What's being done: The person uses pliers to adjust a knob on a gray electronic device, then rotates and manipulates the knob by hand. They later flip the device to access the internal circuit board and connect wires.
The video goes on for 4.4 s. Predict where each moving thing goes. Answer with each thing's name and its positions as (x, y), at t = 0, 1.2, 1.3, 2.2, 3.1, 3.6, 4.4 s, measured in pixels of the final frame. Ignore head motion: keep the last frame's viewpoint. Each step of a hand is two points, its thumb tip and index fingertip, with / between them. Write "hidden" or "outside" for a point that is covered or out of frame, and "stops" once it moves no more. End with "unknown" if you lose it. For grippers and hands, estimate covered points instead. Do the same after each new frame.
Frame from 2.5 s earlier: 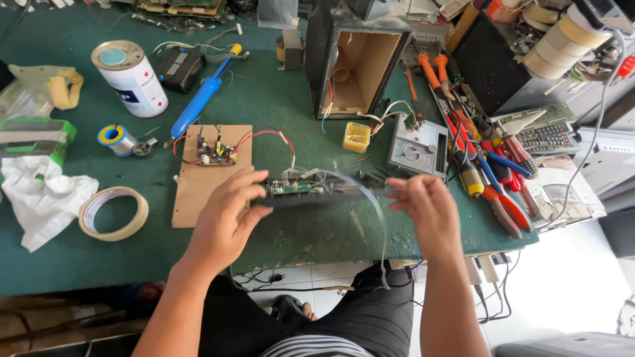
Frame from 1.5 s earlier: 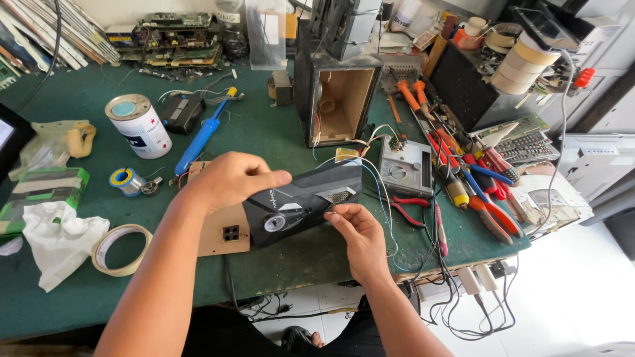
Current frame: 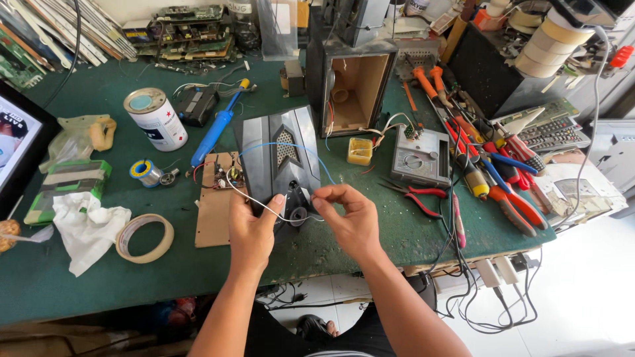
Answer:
gray speaker front panel with knob and wires: (282, 167) (279, 172) (283, 173) (282, 169) (277, 172) (276, 178) (268, 176)
red-handled needle-nose pliers: (417, 195) (417, 195) (417, 195) (417, 195) (413, 191) (421, 196) (353, 214)
left hand: (283, 194)/(267, 182) (288, 202)/(272, 214) (290, 205)/(273, 215) (292, 205)/(275, 215) (288, 203)/(278, 206) (286, 208)/(268, 193) (291, 203)/(264, 198)
right hand: (314, 202)/(318, 193) (321, 204)/(321, 204) (321, 197)/(323, 193) (304, 194)/(304, 189) (415, 204)/(427, 201) (437, 198)/(428, 223) (354, 222)/(354, 208)

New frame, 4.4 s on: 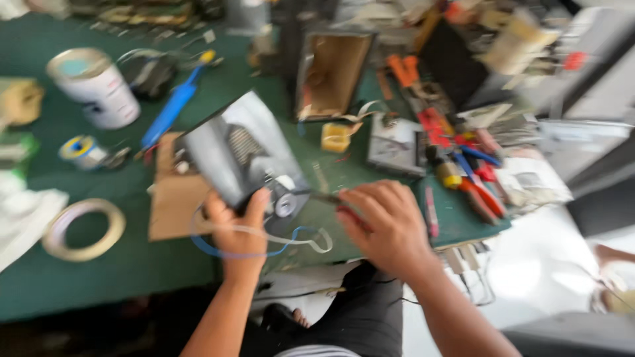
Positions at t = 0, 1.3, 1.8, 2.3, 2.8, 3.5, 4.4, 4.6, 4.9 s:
gray speaker front panel with knob and wires: (244, 159) (254, 153) (253, 154) (254, 154) (271, 156) (257, 154) stops
red-handled needle-nose pliers: (339, 203) (299, 186) (296, 186) (300, 186) (331, 207) (313, 189) (335, 208) (334, 192) (324, 199)
left hand: (270, 189)/(239, 182) (271, 186)/(247, 181) (272, 186)/(250, 181) (273, 186)/(251, 179) (281, 193)/(260, 188) (273, 189)/(253, 187) stops
right hand: (339, 212)/(340, 196) (315, 185)/(302, 183) (312, 186)/(300, 183) (317, 193)/(308, 183) (335, 190)/(322, 205) (334, 197)/(320, 185) (347, 209)/(331, 205) (339, 208)/(333, 176) (332, 207)/(319, 185)

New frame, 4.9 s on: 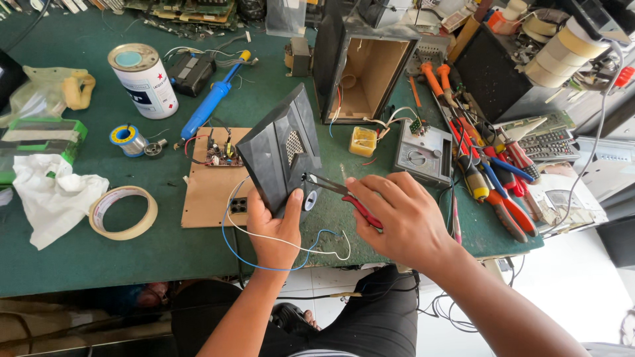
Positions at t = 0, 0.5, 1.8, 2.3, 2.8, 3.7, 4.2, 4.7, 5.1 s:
gray speaker front panel with knob and wires: (284, 152) (291, 154) (285, 150) (284, 149) (286, 150) (307, 115) (310, 125) stops
red-handled needle-nose pliers: (351, 198) (355, 205) (354, 206) (346, 189) (339, 184) (369, 178) (365, 162) (335, 143) (336, 145)
left hand: (297, 189)/(278, 184) (301, 191)/(283, 188) (298, 188)/(283, 185) (300, 181)/(281, 175) (302, 182)/(284, 176) (318, 143)/(298, 128) (314, 145)/(302, 137) stops
right hand: (356, 207)/(346, 184) (362, 190)/(351, 203) (360, 191)/(350, 208) (355, 200)/(348, 184) (360, 192)/(343, 182) (370, 197)/(367, 165) (366, 171)/(362, 151) (357, 156)/(345, 142) (358, 154)/(346, 145)

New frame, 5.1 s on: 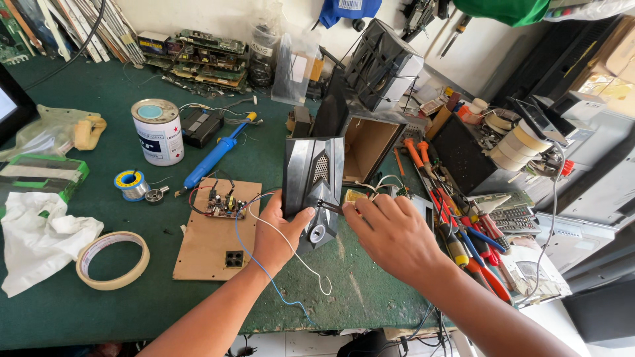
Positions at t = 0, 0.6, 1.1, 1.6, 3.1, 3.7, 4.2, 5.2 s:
gray speaker front panel with knob and wires: (314, 186) (308, 179) (307, 184) (308, 184) (299, 178) (302, 179) (309, 173) (304, 180)
red-handled needle-nose pliers: (341, 209) (363, 223) (340, 208) (345, 211) (353, 218) (341, 209) (353, 222) (343, 208)
left hand: (316, 208)/(306, 200) (307, 202)/(298, 196) (309, 202)/(301, 196) (312, 204)/(302, 197) (303, 200)/(293, 198) (307, 199)/(298, 197) stops
right hand: (361, 219)/(350, 210) (370, 226)/(359, 221) (365, 217)/(349, 210) (358, 214)/(345, 211) (355, 223)/(354, 210) (347, 219)/(343, 204) (353, 213)/(350, 222) (351, 219)/(345, 205)

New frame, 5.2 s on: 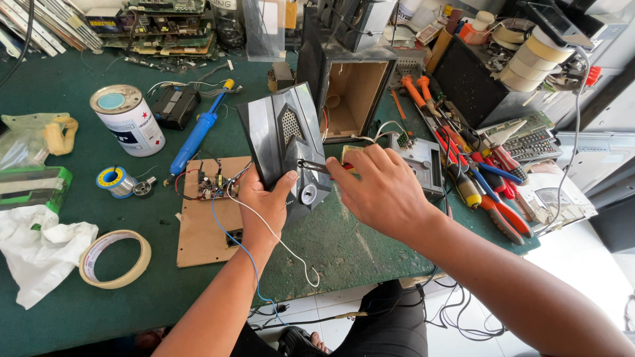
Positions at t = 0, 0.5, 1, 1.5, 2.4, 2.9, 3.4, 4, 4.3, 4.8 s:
gray speaker front panel with knob and wires: (286, 144) (290, 138) (275, 141) (286, 146) (282, 142) (275, 139) (305, 157) (318, 208) (308, 219) (314, 222)
red-handled needle-nose pliers: (330, 168) (338, 178) (350, 176) (330, 170) (334, 179) (359, 186) (379, 215) stops
left hand: (297, 166)/(285, 166) (295, 171)/(288, 176) (285, 163)/(274, 157) (295, 169)/(283, 166) (292, 171)/(285, 170) (286, 172)/(272, 164) (299, 192)/(282, 172) (307, 203)/(318, 184) (312, 212)/(319, 199) (257, 206)/(271, 195)
right hand: (341, 179)/(332, 164) (338, 189)/(341, 173) (351, 186)/(347, 160) (340, 178)/(331, 164) (335, 184)/(334, 170) (360, 201)/(366, 178) (378, 213)/(394, 188) (386, 212)/(388, 191) (373, 202)/(380, 181) (372, 210)/(374, 193)

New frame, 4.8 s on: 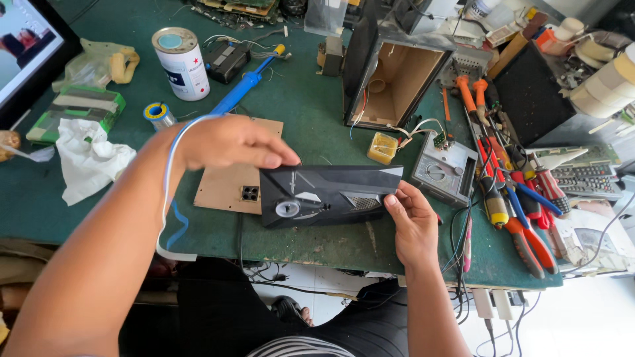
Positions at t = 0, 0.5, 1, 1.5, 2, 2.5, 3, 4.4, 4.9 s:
gray speaker front panel with knob and wires: (330, 195) (327, 185) (320, 153) (318, 150) (322, 150) (324, 149) (328, 149) (308, 164) (310, 156)
red-handled needle-nose pliers: (400, 206) (400, 206) (431, 208) (360, 210) (342, 196) (344, 199) (345, 201) (382, 217) (382, 217)
left hand: (279, 162)/(295, 157) (291, 212)/(289, 189) (302, 184)/(293, 167) (306, 191)/(288, 164) (309, 193)/(295, 169) (311, 193)/(297, 171) (313, 192)/(300, 173) (244, 173)/(241, 151) (282, 198)/(285, 178)
right hand: (392, 200)/(398, 184) (398, 196)/(416, 177) (439, 223)/(438, 216) (357, 222)/(355, 232) (345, 206)/(359, 209) (347, 208)/(363, 214) (345, 212)/(359, 217) (187, 142)/(194, 134) (173, 123)/(160, 96)

